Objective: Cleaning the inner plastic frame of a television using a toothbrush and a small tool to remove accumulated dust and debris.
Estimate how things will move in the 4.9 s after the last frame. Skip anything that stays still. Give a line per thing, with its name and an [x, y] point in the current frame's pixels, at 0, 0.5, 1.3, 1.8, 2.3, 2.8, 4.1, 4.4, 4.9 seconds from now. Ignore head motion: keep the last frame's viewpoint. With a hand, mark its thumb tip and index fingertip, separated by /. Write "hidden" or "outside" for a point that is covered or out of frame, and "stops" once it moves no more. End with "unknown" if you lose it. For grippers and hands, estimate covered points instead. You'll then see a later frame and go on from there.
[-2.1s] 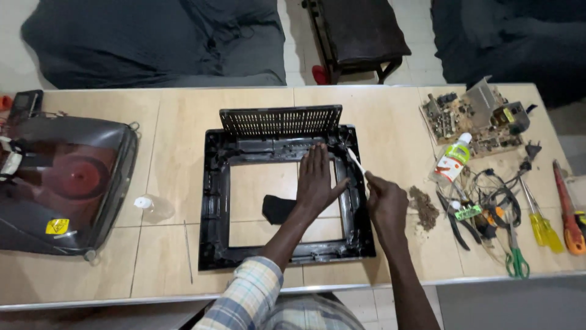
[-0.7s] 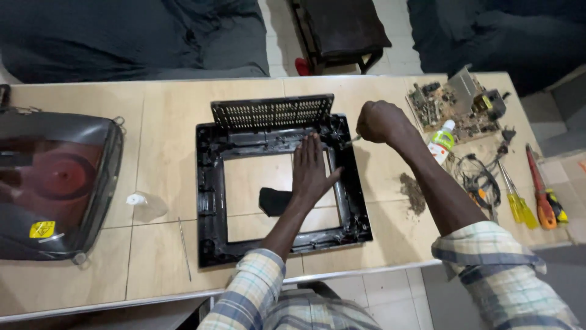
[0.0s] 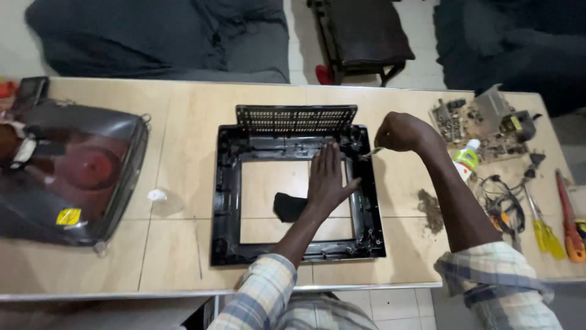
black plastic TV frame: [298, 191] [299, 189] [296, 186] [296, 188] [298, 186] [296, 185] [304, 190] [307, 186] [304, 164]
green and white toothbrush: [376, 150] [378, 146] [377, 157] [384, 156] [364, 153] [385, 171] [374, 213] [350, 237] [361, 247]
left hand: [359, 183]/[337, 146] [359, 182]/[336, 145] [361, 181]/[339, 142] [360, 182]/[338, 144] [361, 182]/[338, 143] [361, 182]/[337, 143] [231, 216]/[213, 217] [238, 187]/[214, 164] [251, 134]/[237, 114]
right hand: [375, 141]/[377, 145] [385, 141]/[381, 139] [386, 152]/[381, 155] [399, 166]/[392, 156] [378, 168]/[369, 158] [402, 178]/[390, 171] [369, 230]/[375, 231] [340, 251]/[351, 257] [370, 264]/[363, 260]

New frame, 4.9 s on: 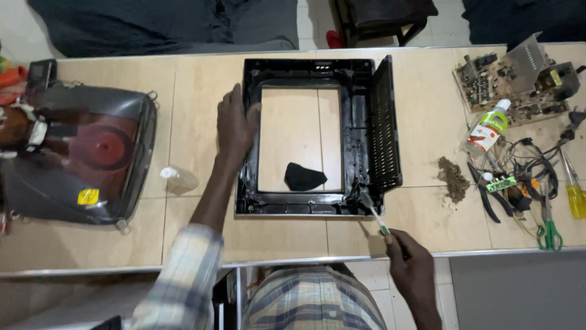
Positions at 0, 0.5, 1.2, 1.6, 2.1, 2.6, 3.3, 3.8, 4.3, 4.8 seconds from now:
black plastic TV frame: [316, 138] [315, 137] [316, 135] [315, 136] [316, 139] [315, 140] [311, 135] [293, 116] stops
green and white toothbrush: [378, 220] [378, 217] [374, 217] [372, 206] [378, 219] [391, 222] [367, 191] [366, 167] [372, 170] [373, 163]
left hand: [259, 108]/[243, 87] [354, 222]/[350, 179] [356, 217]/[346, 180] [356, 219]/[347, 183] [359, 220]/[348, 183] [359, 221]/[347, 184] [355, 214]/[344, 180] [350, 177]/[336, 151] stops
right hand: [387, 237]/[380, 233] [392, 233]/[386, 229] [383, 228]/[378, 224] [379, 220]/[378, 215] [387, 232]/[383, 229] [398, 236]/[396, 234] [374, 203]/[372, 198] [371, 183]/[369, 179] [381, 186]/[378, 182] [381, 180]/[380, 173]

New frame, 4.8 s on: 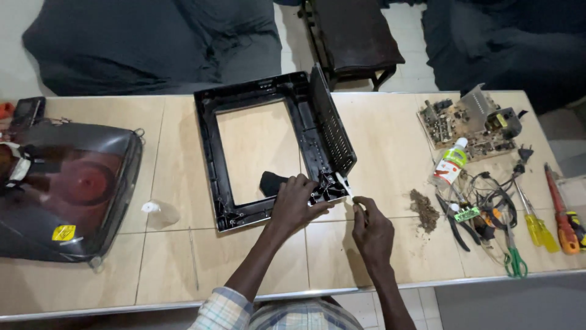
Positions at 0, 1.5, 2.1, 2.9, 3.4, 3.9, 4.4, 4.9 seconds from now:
green and white toothbrush: [350, 193] [350, 204] [342, 202] [329, 170] [330, 192] [329, 184] [338, 182] [337, 182]
left hand: [332, 205]/[318, 184] [325, 195]/[319, 183] [316, 187]/[319, 182] stops
right hand: [358, 209]/[357, 203] [359, 220]/[355, 215] [354, 205]/[352, 205] [326, 172]/[325, 175] [333, 190]/[327, 187] [325, 183]/[322, 183] [337, 180]/[334, 182] [333, 180]/[331, 182]

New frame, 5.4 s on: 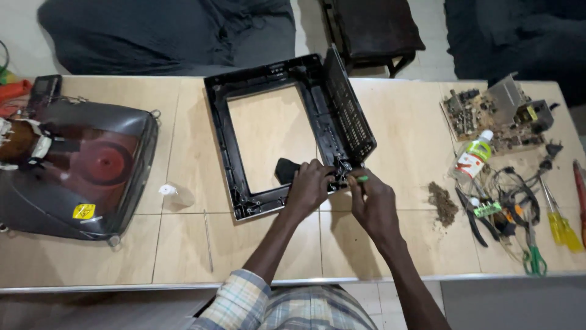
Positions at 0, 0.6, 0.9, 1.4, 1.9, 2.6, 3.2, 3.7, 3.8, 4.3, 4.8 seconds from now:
green and white toothbrush: [355, 181] [350, 178] [353, 175] [352, 171] [356, 177] [349, 176] [396, 171] [377, 174] [375, 172] [374, 180] [381, 174]
right hand: [351, 179]/[348, 180] [354, 184]/[346, 179] [351, 169]/[350, 175] [347, 172]/[351, 177] [358, 183]/[347, 172] [350, 182]/[346, 180] [396, 173]/[393, 169] [378, 178]/[374, 174] [374, 177]/[370, 172] [373, 184]/[371, 187] [378, 176]/[372, 180]

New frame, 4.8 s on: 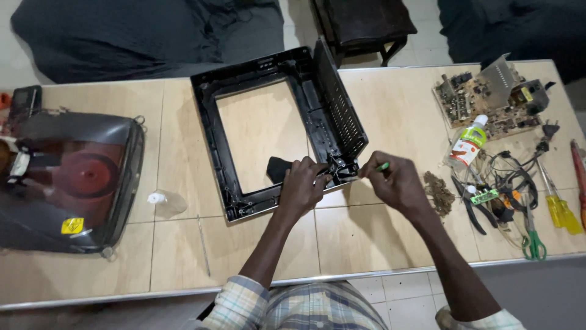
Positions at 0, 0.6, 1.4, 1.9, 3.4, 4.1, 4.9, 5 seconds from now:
green and white toothbrush: [371, 171] [366, 169] [360, 163] [350, 165] [389, 170] [346, 163] [359, 164] [359, 162]
right hand: [368, 173]/[362, 177] [369, 169]/[363, 170] [358, 159]/[352, 159] [348, 166]/[346, 154] [397, 168]/[390, 172] [345, 160]/[343, 159] [357, 159]/[358, 167] [354, 158]/[355, 167]

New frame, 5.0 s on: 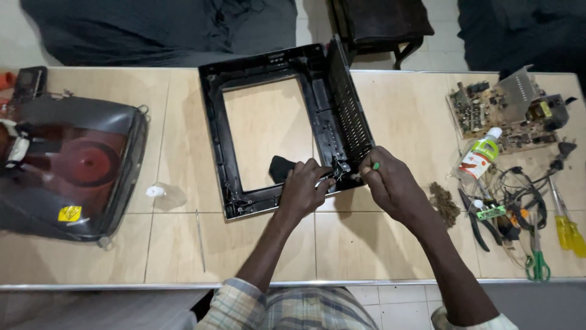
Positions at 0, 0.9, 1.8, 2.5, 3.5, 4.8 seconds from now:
green and white toothbrush: [366, 171] [370, 164] [346, 167] [413, 174] [383, 160] [377, 155]
right hand: [362, 166]/[362, 175] [364, 162]/[362, 168] [346, 162]/[347, 162] [446, 162]/[428, 172] [397, 142]/[389, 153] [390, 139]/[385, 150]

